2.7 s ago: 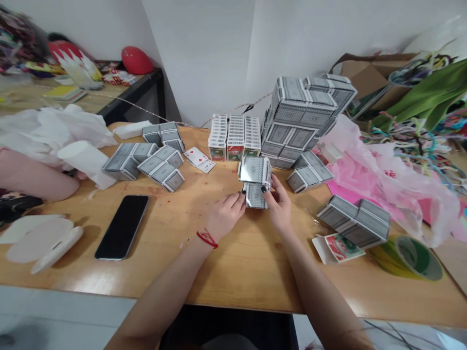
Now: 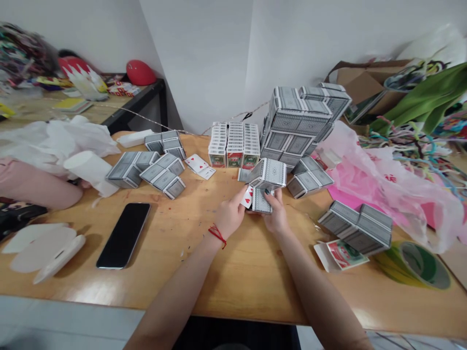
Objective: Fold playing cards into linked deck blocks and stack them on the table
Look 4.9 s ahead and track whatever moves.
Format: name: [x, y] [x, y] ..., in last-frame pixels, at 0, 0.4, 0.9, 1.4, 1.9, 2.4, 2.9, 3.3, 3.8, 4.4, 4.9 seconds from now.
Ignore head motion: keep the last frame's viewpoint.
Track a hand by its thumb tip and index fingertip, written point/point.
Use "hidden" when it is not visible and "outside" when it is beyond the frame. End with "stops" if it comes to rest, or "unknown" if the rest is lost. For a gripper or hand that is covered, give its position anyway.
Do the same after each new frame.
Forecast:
left hand: [241, 204]/[247, 187] [241, 205]/[247, 186] [244, 204]/[252, 194] [245, 201]/[249, 194] [245, 200]/[248, 194] [244, 200]/[247, 193] [244, 200]/[248, 194] [244, 203]/[252, 200] stops

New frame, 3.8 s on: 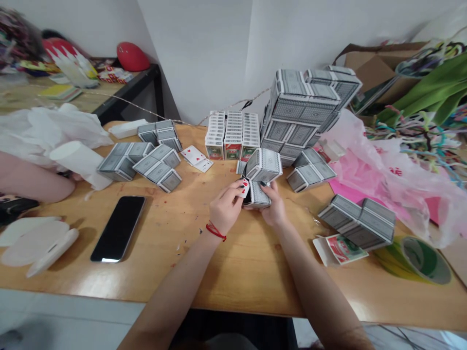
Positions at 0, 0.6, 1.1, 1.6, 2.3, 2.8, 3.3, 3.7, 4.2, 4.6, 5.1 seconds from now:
left hand: [240, 195]/[246, 194] [240, 195]/[249, 194] [242, 193]/[248, 194] [241, 194]/[247, 194] [246, 202]/[253, 189] [248, 197]/[249, 178] [255, 203]/[251, 180] [255, 202]/[251, 179] [256, 202]/[244, 176] [257, 203]/[246, 178] [263, 206]/[249, 176]

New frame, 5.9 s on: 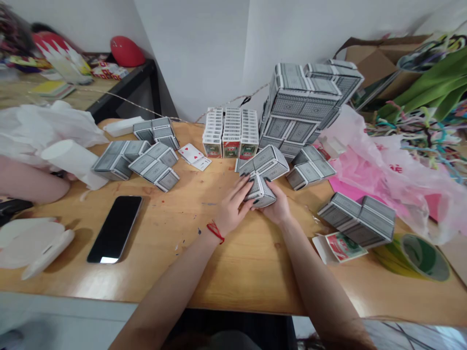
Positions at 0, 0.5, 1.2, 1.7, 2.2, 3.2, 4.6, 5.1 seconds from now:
left hand: [251, 202]/[255, 182] [249, 203]/[254, 187] [246, 200]/[252, 187] [247, 201]/[256, 188] [246, 199]/[257, 191] [255, 200]/[255, 180] [247, 197]/[253, 180] [251, 202]/[239, 180]
right hand: [266, 184]/[258, 180] [264, 184]/[263, 178] [265, 183]/[264, 179] [268, 182]/[259, 180] [270, 182]/[256, 184] [265, 183]/[257, 181] [259, 186]/[262, 174] [267, 183]/[271, 178]

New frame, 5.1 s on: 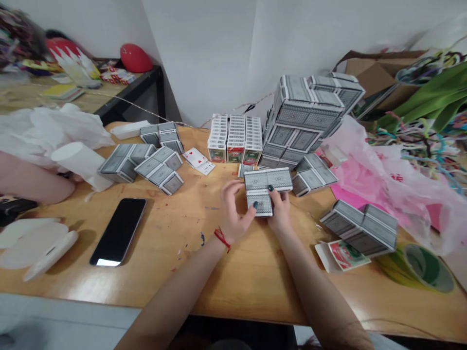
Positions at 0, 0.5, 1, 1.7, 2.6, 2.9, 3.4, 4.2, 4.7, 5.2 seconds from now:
L-shaped block of folded grey playing cards: [265, 188] [257, 192] [255, 194] [253, 205] [252, 207] [251, 207] [250, 204] [253, 195] [246, 190] [250, 195]
left hand: [255, 207]/[244, 186] [247, 190]/[244, 182] [241, 189]/[242, 177] [245, 193]/[247, 189] [244, 189]/[246, 193] [244, 188]/[249, 190] [237, 185]/[243, 178] [229, 181]/[232, 177] [238, 202]/[224, 174] [245, 210]/[230, 181]
right hand: [271, 189]/[275, 184] [265, 192]/[270, 184] [277, 189]/[272, 187] [275, 188]/[266, 186] [272, 190]/[265, 188] [270, 192]/[263, 191] [273, 192]/[265, 188] [263, 194]/[260, 193] [252, 210]/[261, 185] [251, 212]/[269, 182]

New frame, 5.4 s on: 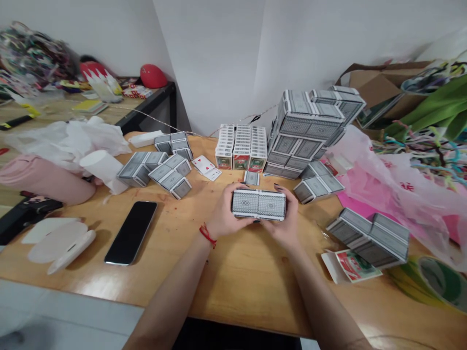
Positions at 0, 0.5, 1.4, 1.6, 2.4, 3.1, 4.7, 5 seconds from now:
left hand: [257, 221]/[245, 187] [255, 224]/[258, 198] [254, 220]/[256, 205] [254, 218]/[254, 206] [252, 213]/[244, 190] [243, 201]/[235, 194] [251, 207]/[249, 186] [244, 203]/[246, 186]
right hand: [259, 217]/[280, 191] [264, 220]/[270, 199] [267, 215]/[263, 206] [265, 213]/[262, 208] [264, 211]/[273, 191] [259, 214]/[272, 191] [275, 200]/[267, 201] [272, 200]/[265, 198]

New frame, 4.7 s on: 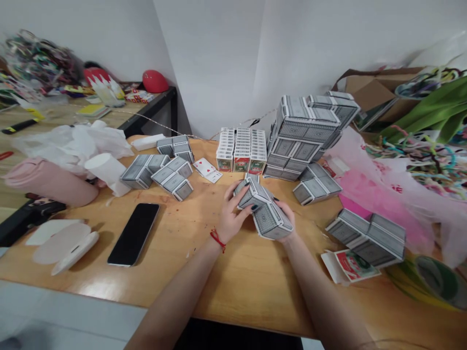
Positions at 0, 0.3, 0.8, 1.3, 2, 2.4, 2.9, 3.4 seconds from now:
L-shaped block of folded grey playing cards: [264, 209] [262, 208] [267, 197] [258, 204] [251, 210] [248, 214] stops
left hand: [252, 207]/[249, 187] [245, 204]/[247, 187] [258, 215]/[255, 198] [240, 200]/[242, 199] [228, 191]/[235, 189] [232, 197]/[225, 184] [241, 203]/[240, 191] [240, 191]/[240, 187]
right hand: [275, 201]/[267, 202] [272, 201]/[265, 199] [281, 196]/[278, 192] [261, 209]/[262, 194] [265, 204]/[268, 194] [272, 202]/[271, 196] [264, 208]/[263, 209] [267, 208]/[262, 208]

